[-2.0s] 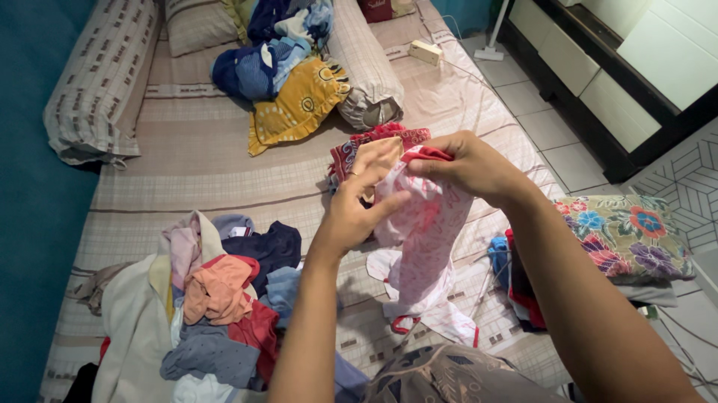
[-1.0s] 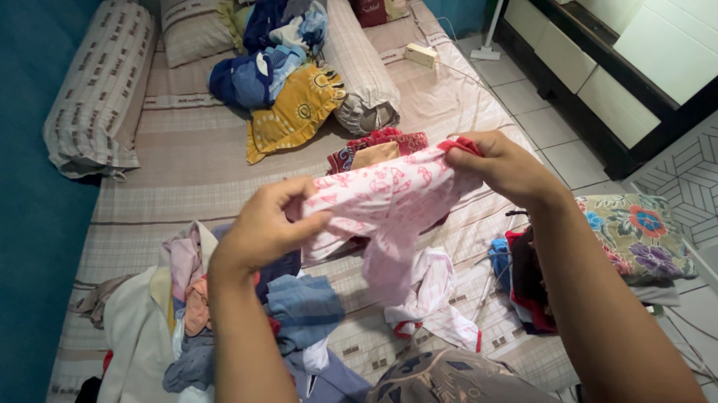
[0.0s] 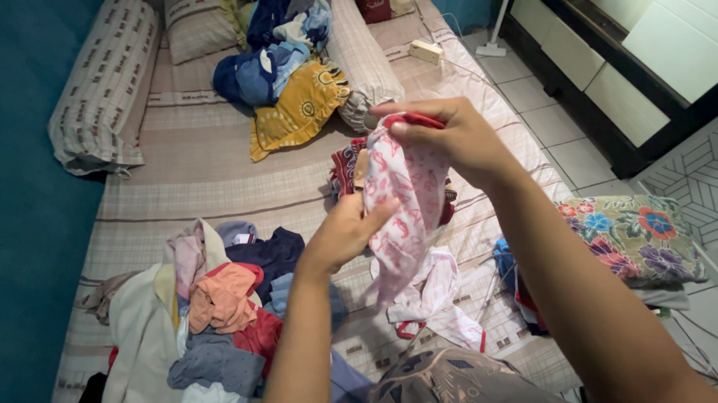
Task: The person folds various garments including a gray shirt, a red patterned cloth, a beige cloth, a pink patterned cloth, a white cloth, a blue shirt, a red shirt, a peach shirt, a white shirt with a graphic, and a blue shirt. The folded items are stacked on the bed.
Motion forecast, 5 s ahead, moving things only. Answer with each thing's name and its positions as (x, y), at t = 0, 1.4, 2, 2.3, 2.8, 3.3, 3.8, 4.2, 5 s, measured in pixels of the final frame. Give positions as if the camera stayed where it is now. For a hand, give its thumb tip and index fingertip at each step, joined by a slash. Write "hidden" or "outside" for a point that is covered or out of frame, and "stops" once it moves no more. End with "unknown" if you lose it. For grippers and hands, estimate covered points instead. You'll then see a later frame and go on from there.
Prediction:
pink patterned baby shirt: (404, 201) (400, 209) (381, 198) (368, 179) (369, 218) (388, 173) (393, 158) stops
left hand: (396, 205)/(397, 202) (361, 191)/(381, 200) (331, 200)/(342, 203) (312, 212)/(364, 202) (363, 229)/(365, 217) (327, 262)/(325, 256) (342, 233)/(348, 233) (353, 229)/(360, 229) (353, 235)/(361, 234)
right hand: (399, 129)/(383, 108) (398, 166)/(397, 172) (403, 163)/(390, 158) (393, 162)/(377, 161) (385, 212)/(379, 209) (397, 175)/(396, 139) (415, 209)/(425, 219) (452, 253)/(444, 264) (444, 257)/(437, 265)

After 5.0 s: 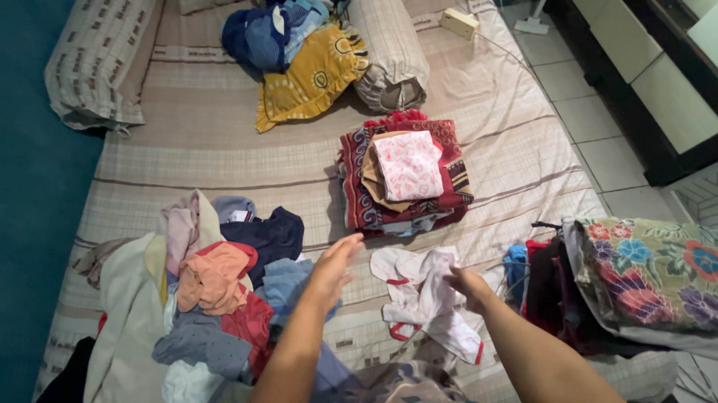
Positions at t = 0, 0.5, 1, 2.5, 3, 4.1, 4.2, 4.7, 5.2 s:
white shirt with red trim: (430, 298) (401, 249) (396, 230) (390, 226) (359, 258) (361, 255) (360, 245) (383, 243) (346, 209)
left hand: (351, 241)/(361, 238) (371, 234)/(373, 208) (373, 212)/(380, 213) (298, 155)/(298, 154) (376, 168)/(379, 165) (328, 234)/(353, 221) (348, 248)/(369, 224) (348, 221)/(372, 219) (280, 150)/(319, 138)
right hand: (449, 265)/(440, 271) (413, 193)/(397, 197) (435, 160)/(429, 142) (484, 157)/(470, 158) (389, 148)/(383, 154) (409, 246)/(375, 237) (403, 228)/(365, 214) (393, 137)/(376, 102) (392, 258)/(370, 209)

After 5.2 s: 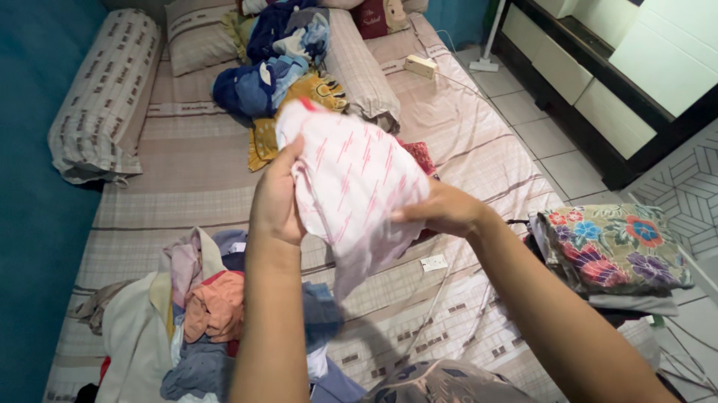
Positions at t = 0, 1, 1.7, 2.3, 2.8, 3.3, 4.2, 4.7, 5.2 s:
white shirt with red trim: (353, 190) (364, 211) (373, 212) (396, 229) (386, 237) (388, 168) stops
left hand: (300, 143)/(328, 134) (326, 207)/(347, 199) (359, 216)/(359, 190) (361, 212)/(370, 191) (365, 232)/(365, 224) (359, 181)/(350, 177) (251, 327)/(231, 326) (247, 347)/(240, 347) (241, 350)/(235, 349)
right hand: (395, 218)/(373, 188) (392, 139)/(372, 155) (398, 158)/(379, 168) (397, 191)/(390, 173) (405, 201)/(389, 205) (405, 166)/(411, 135) (362, 212)/(344, 188) (393, 253)/(378, 244) (409, 263)/(393, 254)

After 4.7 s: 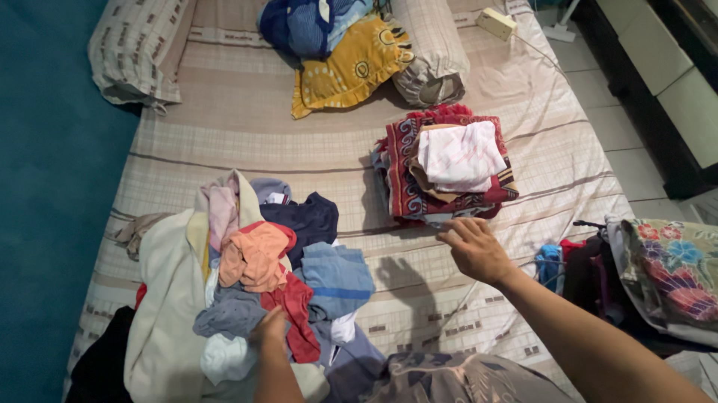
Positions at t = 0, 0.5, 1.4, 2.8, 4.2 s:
blue-gray dotted shirt: (230, 313) (226, 317) (222, 321) (398, 229) (434, 194)
left hand: (277, 307)/(269, 305) (271, 309)/(264, 306) (257, 300)/(253, 309) (386, 191)/(390, 200) (320, 163)/(323, 142)
right hand: (453, 247)/(439, 235) (466, 260)/(451, 247) (451, 267)/(436, 233) (426, 238)/(419, 212) (533, 172)/(522, 162)

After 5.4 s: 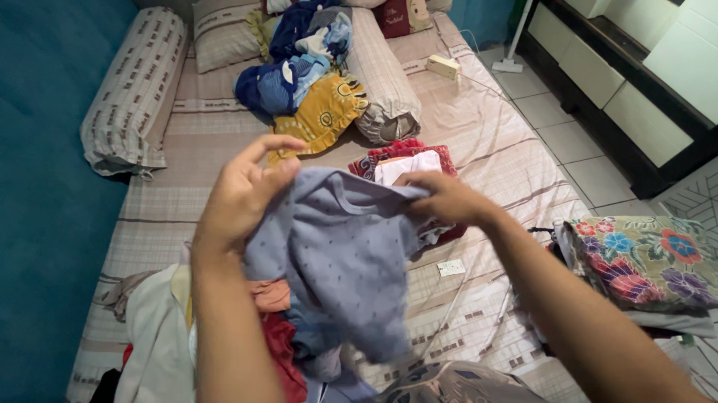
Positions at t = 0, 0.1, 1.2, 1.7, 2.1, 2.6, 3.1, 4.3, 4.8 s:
blue-gray dotted shirt: (342, 246) (350, 245) (394, 201) (384, 212) (393, 226) (361, 180) (367, 226) (392, 199) (415, 174)
left hand: (299, 174)/(308, 173) (309, 196)/(310, 188) (383, 168)/(380, 186) (371, 200)/(388, 192) (346, 207)/(338, 209) (376, 180)/(368, 170) (319, 155)/(322, 152) (385, 195)/(370, 179) (325, 248)/(317, 241)
right hand: (413, 211)/(394, 199) (418, 198)/(403, 188) (402, 169)/(394, 154) (401, 194)/(395, 143) (401, 190)/(391, 179) (386, 151)/(350, 160) (394, 257)/(380, 251) (399, 191)/(398, 175) (431, 181)/(429, 148)

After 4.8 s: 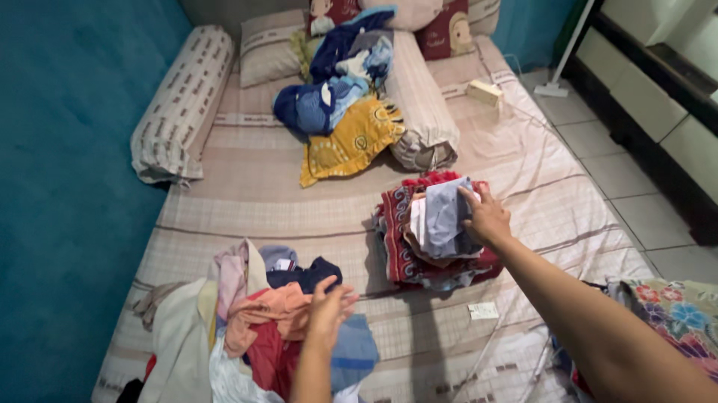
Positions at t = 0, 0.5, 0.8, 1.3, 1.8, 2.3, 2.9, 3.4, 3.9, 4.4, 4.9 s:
blue-gray dotted shirt: (448, 215) (433, 219) stops
red shirt: (271, 356) (271, 356) (244, 364) (233, 369) (225, 372) (227, 370) (246, 379) (332, 315) (352, 351) (401, 363) (410, 346)
left hand: (344, 287)/(336, 277) (282, 321)/(279, 321) (291, 362)/(295, 354) (310, 377)/(311, 366) (299, 383)/(293, 380) (293, 374)/(294, 373) (322, 271)/(325, 265) (332, 235)/(335, 232) (251, 243)/(239, 230) (319, 293)/(317, 295) (392, 269)/(386, 246)
right hand: (465, 225)/(464, 189) (389, 257)/(370, 224) (375, 307)/(351, 268) (380, 334)/(364, 297) (379, 341)/(364, 305) (377, 342)/(364, 307) (346, 305)/(337, 282) (346, 318)/(368, 255) (427, 267)/(431, 237) (475, 225)/(470, 236) (433, 255)/(431, 236)

